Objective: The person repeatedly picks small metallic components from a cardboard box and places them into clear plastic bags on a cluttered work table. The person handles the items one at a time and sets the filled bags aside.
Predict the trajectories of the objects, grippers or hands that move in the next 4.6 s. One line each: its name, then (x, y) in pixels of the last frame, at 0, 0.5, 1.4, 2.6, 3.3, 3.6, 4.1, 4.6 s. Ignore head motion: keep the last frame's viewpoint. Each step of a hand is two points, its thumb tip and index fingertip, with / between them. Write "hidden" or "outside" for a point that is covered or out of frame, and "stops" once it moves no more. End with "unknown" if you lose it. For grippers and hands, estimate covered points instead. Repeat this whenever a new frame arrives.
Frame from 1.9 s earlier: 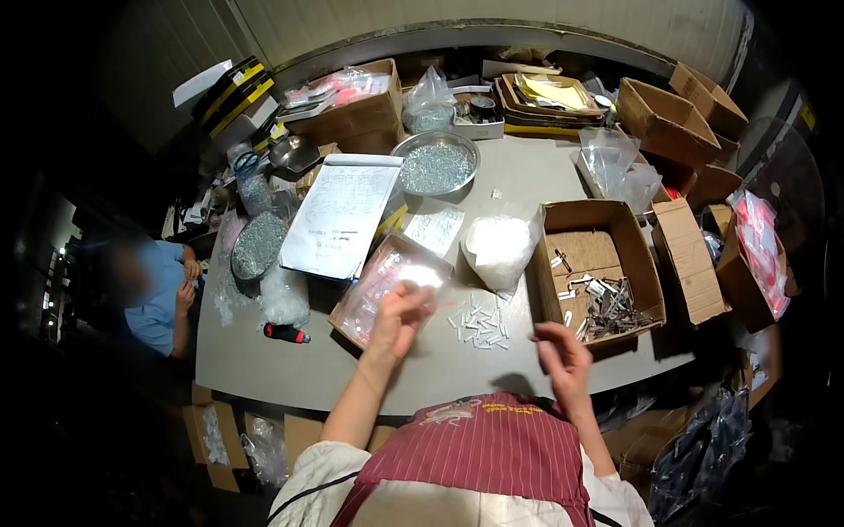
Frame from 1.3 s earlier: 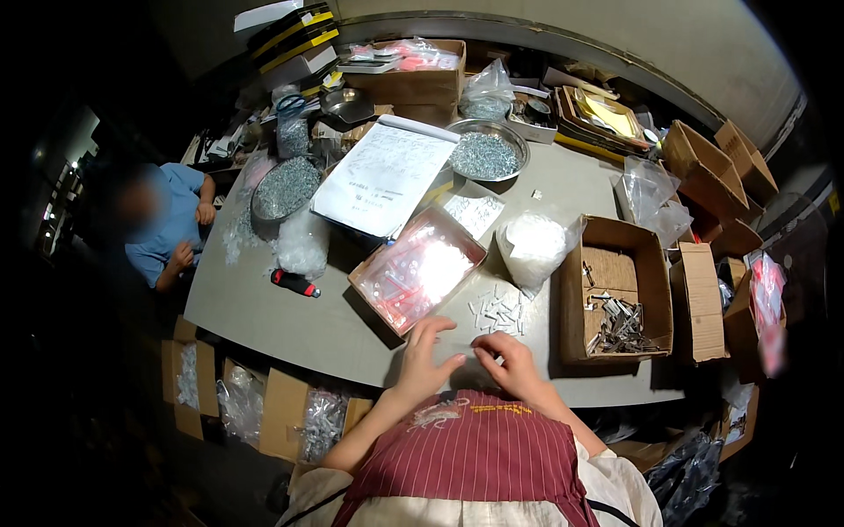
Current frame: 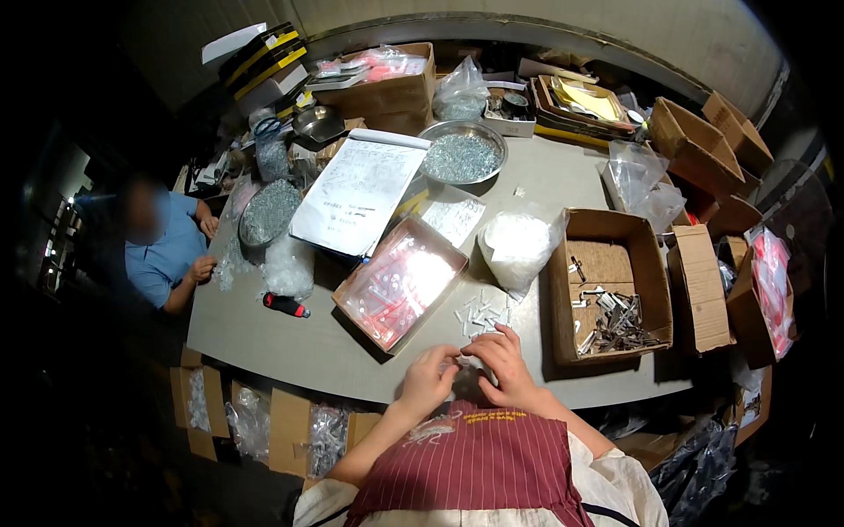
small clear zip bag: (463, 373) (460, 369) (396, 258) (461, 348) (478, 354) (476, 357) (473, 363) (469, 369)
left hand: (457, 367)/(453, 354) (454, 369)/(458, 338) (410, 271)/(395, 248) (460, 351)/(458, 343) (478, 362)/(484, 345) (488, 369)/(493, 354) (478, 367)/(473, 354) (486, 368)/(474, 362)
right hand: (484, 378)/(469, 351) (481, 377)/(465, 357) (564, 309)/(588, 233) (501, 329)/(504, 321) (482, 367)/(475, 346) (495, 367)/(484, 357) (497, 404)/(470, 374) (580, 266)/(583, 263)

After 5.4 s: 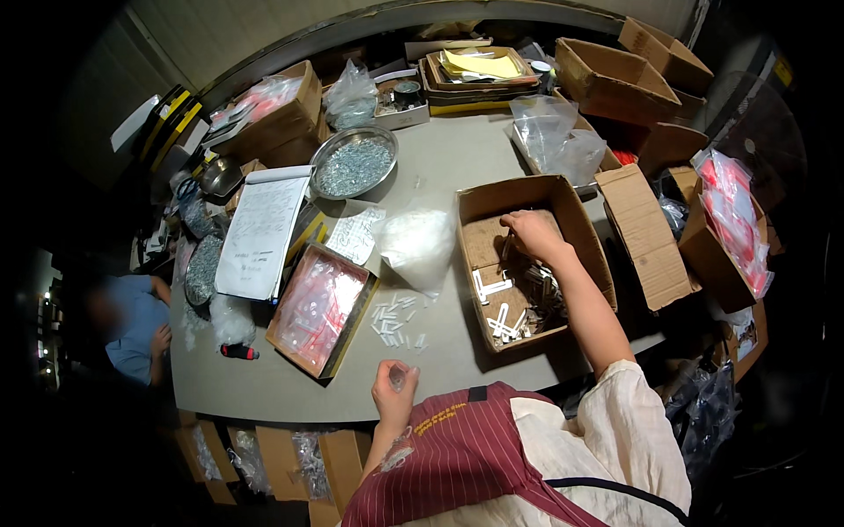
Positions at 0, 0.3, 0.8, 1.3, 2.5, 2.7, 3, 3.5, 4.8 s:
small clear zip bag: (400, 378) (397, 378) (394, 373) (412, 351) (415, 346) (405, 347) (380, 372) (310, 423) hidden
L-shaped metal bracket: hidden hidden (508, 246) (465, 273) (416, 348) (404, 350) (381, 376) (325, 413) hidden
left hand: (415, 369)/(403, 369) (413, 369)/(401, 369) (409, 367)/(399, 367) (422, 353)/(410, 346) (400, 349)/(404, 327) (382, 332)/(383, 325) (368, 356)/(365, 351) (291, 418)/(292, 417) (308, 330)/(296, 306)
right hand: (514, 236)/(505, 226) (511, 238)/(508, 235) (520, 240)/(520, 232) (479, 276)/(478, 279) (417, 326)/(415, 317) (405, 333)/(407, 320) (377, 358)/(383, 348) (318, 414)/(314, 405) (331, 319)/(329, 313)

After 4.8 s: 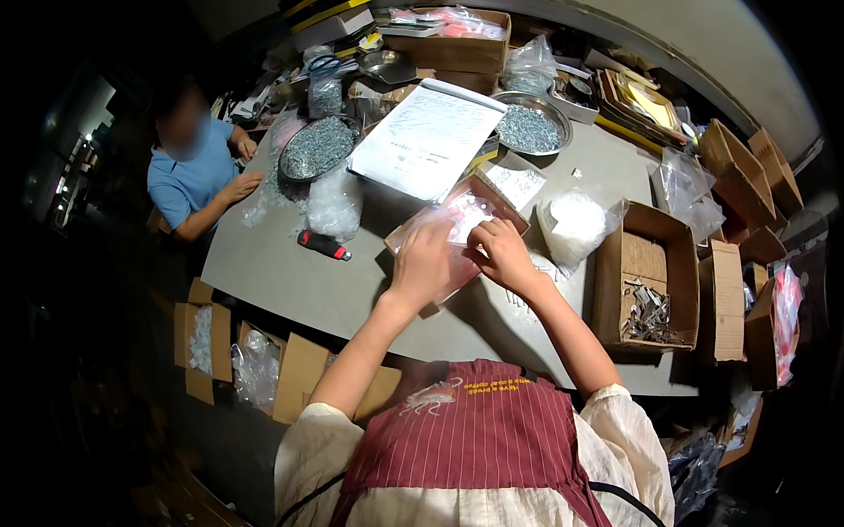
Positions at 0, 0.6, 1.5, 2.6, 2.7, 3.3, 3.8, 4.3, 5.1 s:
small clear zip bag: (458, 237) (488, 260) (522, 304) (557, 327) (560, 328) (554, 322) (521, 327) (550, 313) (582, 309)
L-shaped metal bracket: hidden hidden hidden hidden hidden hidden (627, 270) (647, 252) (590, 307)
small white plastic wall plugs: hidden hidden (547, 309) (564, 321) hidden hidden hidden hidden hidden
left hand: (446, 253)/(450, 223) (476, 255)/(481, 244) (524, 313)/(512, 307) (552, 325)/(557, 316) (551, 327)/(558, 318) (557, 331)/(557, 316) (533, 334)/(527, 326) (565, 318)/(560, 307) (590, 323)/(591, 313)
right hand: (471, 253)/(475, 246) (499, 254)/(503, 246) (553, 317)/(557, 314) (580, 337)/(569, 320) (577, 340)/(567, 324) (591, 341)/(581, 315) (631, 279)/(627, 273) (659, 248)/(661, 244) (604, 318)/(605, 301)

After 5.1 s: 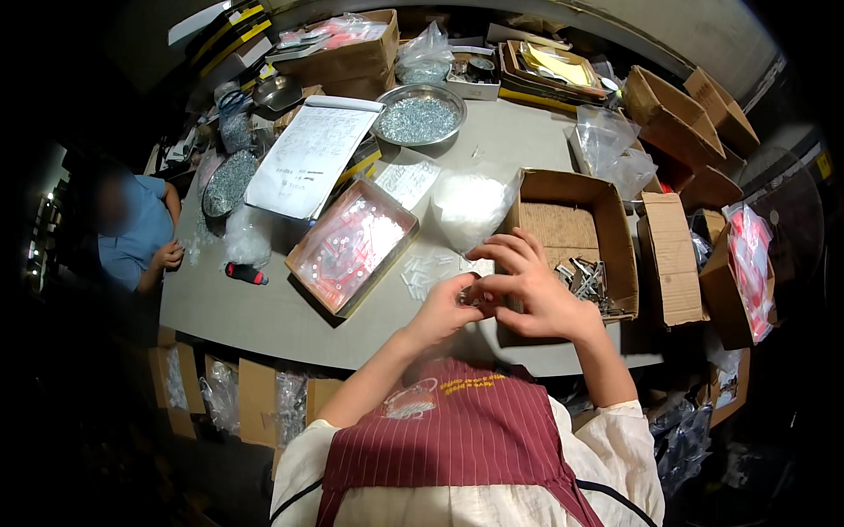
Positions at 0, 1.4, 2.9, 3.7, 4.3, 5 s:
small clear zip bag: (471, 298) (271, 379) hidden hidden hidden hidden
small clear zip bag: hidden hidden (411, 345) (405, 322) (442, 298) (454, 302)
L-shaped metal bracket: (472, 295) (271, 386) hidden hidden hidden hidden
small white plastic wall plugs: hidden hidden (445, 285) (462, 291) (459, 286) hidden
left hand: (489, 310)/(489, 299) (251, 363)/(252, 363) (407, 329)/(399, 332) (410, 304)/(405, 310) (446, 305)/(438, 297) (450, 307)/(457, 284)
right hand: (493, 305)/(489, 286) (361, 260)/(369, 243) (440, 303)/(449, 294) (457, 297)/(462, 300) (462, 295)/(467, 285) (478, 325)/(455, 300)

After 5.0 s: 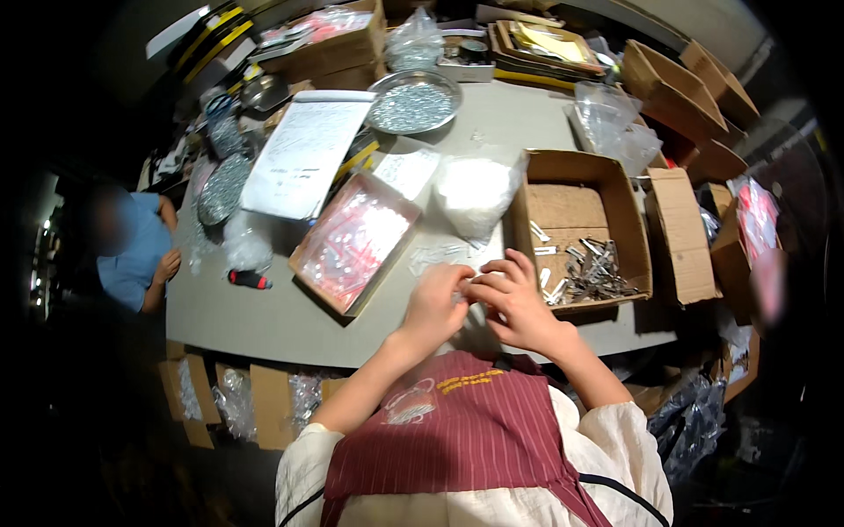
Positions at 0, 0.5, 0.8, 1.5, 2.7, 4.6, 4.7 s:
small clear zip bag: (466, 292) (470, 305) (464, 306) (483, 284) (486, 295) (282, 388) (281, 395)
L-shaped metal bracket: hidden hidden (585, 243) (562, 224) (509, 291) (283, 394) (282, 401)
left hand: (461, 297)/(467, 274) (479, 309)/(470, 301) (475, 311)/(463, 302) (496, 292)/(488, 279) (497, 293)/(489, 283) (264, 391)/(270, 386) (264, 398)/(270, 393)
right hand: (492, 314)/(467, 291) (570, 244)/(568, 232) (591, 250)/(594, 247) (579, 218)/(577, 224) (528, 292)/(531, 283) (381, 263)/(379, 248) (380, 253)/(378, 237)

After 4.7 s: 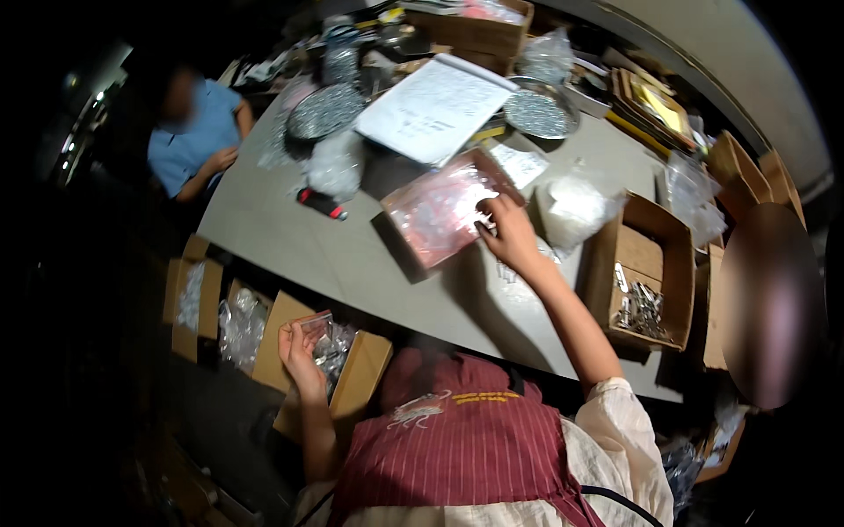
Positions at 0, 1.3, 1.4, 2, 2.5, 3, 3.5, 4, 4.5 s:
small clear zip bag: hidden (469, 300) (473, 304) (482, 306) (499, 297) (516, 300) (508, 313) (528, 286) (527, 276)
small white plastic wall plugs: hidden hidden hidden (537, 254) (559, 257) (525, 289) hidden hidden hidden
left hand: (295, 324)/(302, 322) (467, 299)/(476, 292) (470, 303)/(479, 295) (483, 309)/(485, 301) (500, 304)/(496, 294) (509, 306)/(515, 287) (514, 310)/(520, 296) (527, 295)/(524, 285) (529, 284)/(527, 275)
right hand: (478, 227)/(482, 211) (554, 261)/(562, 258) (555, 260)/(561, 255) (543, 256)/(547, 254) (552, 255)/(556, 253) (535, 304)/(531, 287) (545, 334)/(531, 305) (610, 269)/(612, 259) (642, 238)/(650, 230)

